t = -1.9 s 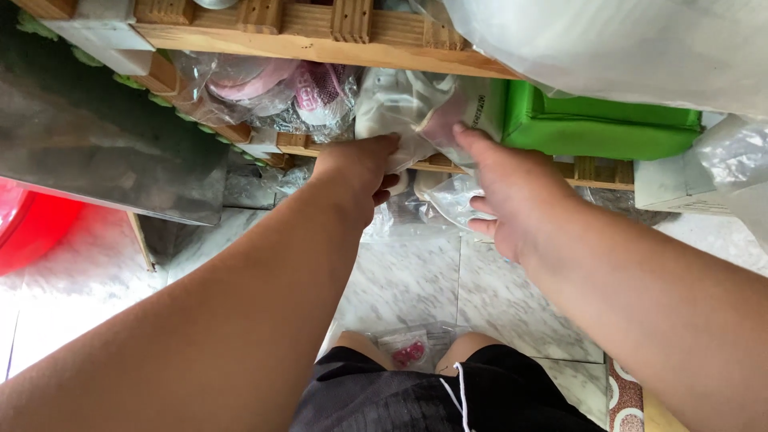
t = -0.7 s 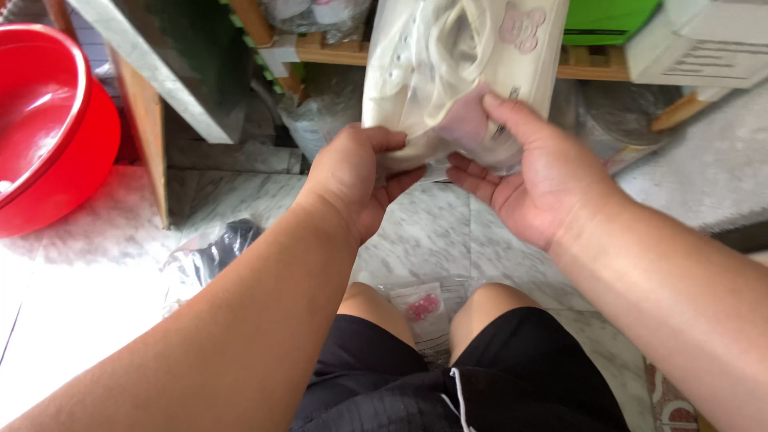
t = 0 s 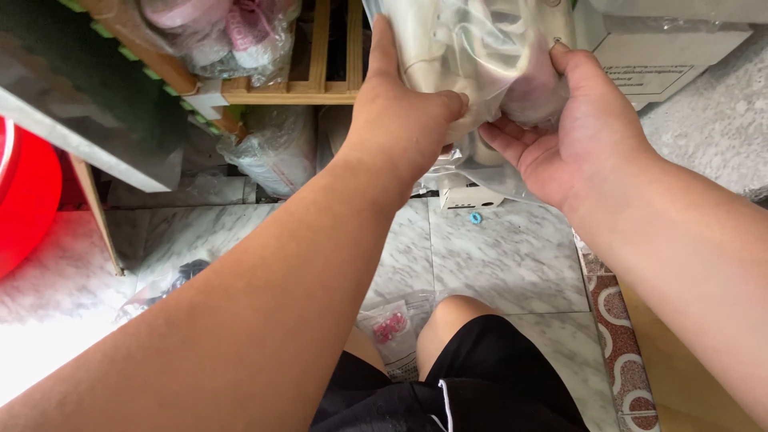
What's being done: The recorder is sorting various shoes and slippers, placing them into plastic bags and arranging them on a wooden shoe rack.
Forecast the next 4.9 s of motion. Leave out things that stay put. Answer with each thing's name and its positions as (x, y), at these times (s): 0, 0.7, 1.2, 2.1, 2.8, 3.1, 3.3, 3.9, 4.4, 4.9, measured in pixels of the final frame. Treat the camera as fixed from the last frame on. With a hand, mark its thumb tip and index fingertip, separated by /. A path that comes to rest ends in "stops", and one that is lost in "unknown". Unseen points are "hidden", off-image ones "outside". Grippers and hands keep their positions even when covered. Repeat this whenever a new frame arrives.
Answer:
bagged white and pink sneakers: (480, 54) outside outside outside hidden hidden hidden hidden hidden hidden
bagged dark shoes: (168, 288) (168, 288) (168, 288) (168, 288) (168, 288) (168, 288) (168, 288) (217, 277) (234, 268) (227, 197)
left hand: (461, 100)/(379, 18) outside (528, 27)/outside (511, 7)/outside (372, 131)/(359, 121) (262, 192)/(256, 177) (207, 243)/(198, 231) (225, 275)/(198, 308) (223, 284)/(234, 286) (209, 236)/(208, 203)
right hand: (565, 48)/(531, 61) outside outside (604, 6)/(573, 24) (422, 127)/(415, 138) (310, 191)/(311, 198) (259, 226)/(272, 225) (226, 276)/(238, 270) (248, 256)/(262, 251) (264, 152)/(310, 169)

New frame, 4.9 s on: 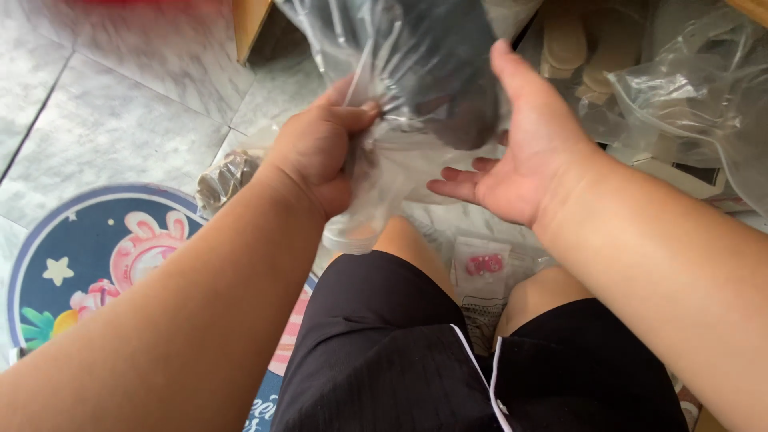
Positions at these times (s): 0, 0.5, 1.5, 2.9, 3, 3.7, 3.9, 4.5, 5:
bagged dark shoes: (408, 72) (552, 51) outside outside outside outside outside hidden hidden
left hand: (371, 107)/(383, 67) (485, 67)/(488, 57) outside outside outside outside outside (532, 10)/outside (298, 153)/(287, 139)
right hand: (505, 44)/(500, 90) (694, 48)/(625, 46) outside outside outside outside outside/(762, 17) (636, 34)/(602, 48) (402, 131)/(398, 140)

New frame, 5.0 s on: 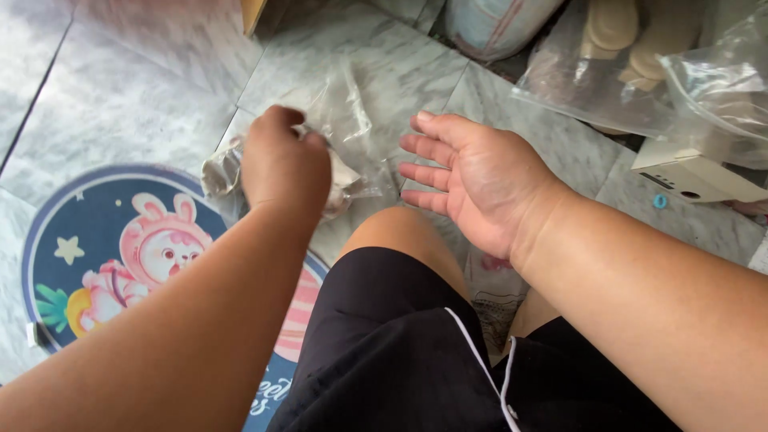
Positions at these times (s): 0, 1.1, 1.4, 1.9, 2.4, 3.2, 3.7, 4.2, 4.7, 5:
bagged cream ankle boots: (300, 162) (291, 150) (323, 109) (633, 99) outside outside outside outside outside hidden
left hand: (312, 132)/(300, 116) (232, 158)/(236, 160) (239, 99)/(247, 97) outside outside (742, 63)/(706, 104) outside/(749, 98) outside outside outside
right hand: (429, 116)/(419, 125) (386, 126)/(386, 123) (432, 96)/(459, 76) (762, 23)/(655, 60) outside outside outside outside outside outside

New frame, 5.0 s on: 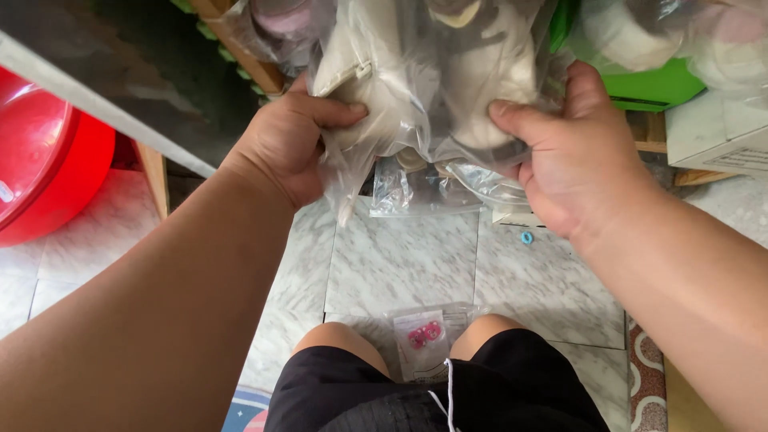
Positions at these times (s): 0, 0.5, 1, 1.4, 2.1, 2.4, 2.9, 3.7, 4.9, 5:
bagged cream ankle boots: (432, 78) (439, 51) (441, 53) (422, 79) (435, 91) (438, 91) (434, 64) (391, 103) stops
bagged white ruched slippers: hidden hidden hidden outside outside outside outside outside (328, 38) (340, 74)
left hand: (362, 105)/(366, 60) outside outside (394, 11)/(404, 21) (413, 56)/(406, 47) (417, 54)/(406, 46) (413, 33)/(391, 45) outside (215, 74)/(250, 73) (229, 104)/(260, 102)
right hand: (501, 106)/(531, 51) (522, 20)/outside (540, 18)/(521, 36) (557, 41)/(514, 83) (518, 58)/(510, 50) (514, 62)/(503, 69) (418, 80)/(407, 121) outside (428, 102)/(397, 111) (431, 134)/(399, 139)

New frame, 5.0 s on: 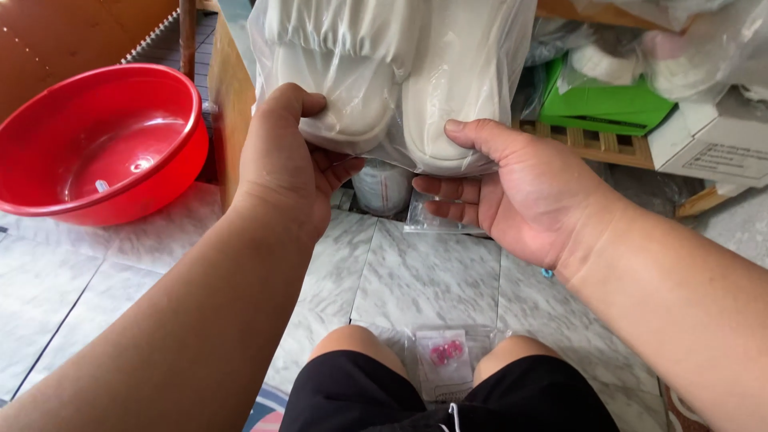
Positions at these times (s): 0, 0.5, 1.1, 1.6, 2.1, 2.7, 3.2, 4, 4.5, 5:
bagged white ruched slippers: (396, 74) (368, 248) (426, 307) (439, 293) (463, 281) (363, 291) stops
bagged beige lace-up flats: (548, 208) (548, 208) (548, 208) (548, 208) (548, 208) (548, 208) (565, 220) (500, 246) (423, 253) (369, 220)
left hand: (311, 94)/(329, 100) (319, 235)/(332, 236) (384, 280)/(385, 291) (398, 295)/(393, 307) (431, 267)/(415, 260) (519, 249)/(509, 229) (504, 229)/(501, 231) (454, 231)/(484, 224) (351, 237)/(332, 232) (349, 208)/(379, 225)
right hand: (455, 126)/(430, 136) (425, 256)/(412, 270) (471, 302)/(472, 321) (491, 307)/(492, 315) (525, 282)/(517, 289) (565, 284)/(553, 288) (577, 278)/(568, 289) (543, 252)/(511, 257) (481, 254)/(467, 247) (454, 226)/(426, 215)

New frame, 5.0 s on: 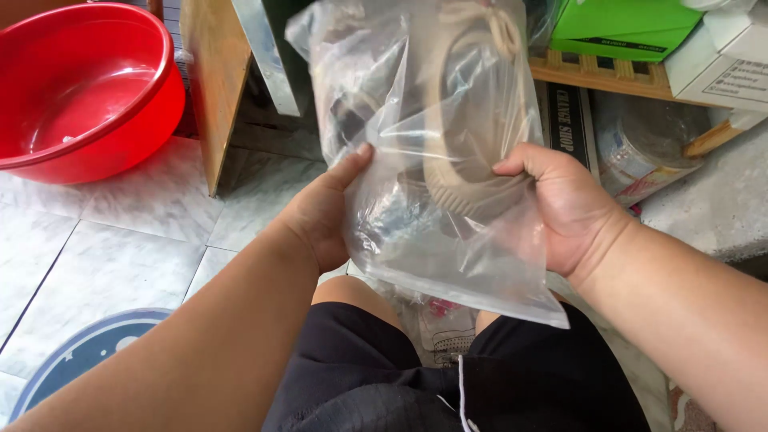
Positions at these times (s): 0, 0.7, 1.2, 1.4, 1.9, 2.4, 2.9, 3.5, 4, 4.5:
bagged beige lace-up flats: (426, 126) (405, 12) outside outside outside outside outside hidden hidden hidden
left hand: (363, 144)/(397, 167) (339, 52)/(360, 56) outside outside outside outside outside outside (379, 72)/(404, 93) (389, 191)/(384, 198)
right hand: (496, 160)/(457, 151) (509, 65)/(472, 76) outside outside outside outside outside outside (499, 119)/(482, 134) (480, 241)/(478, 244)

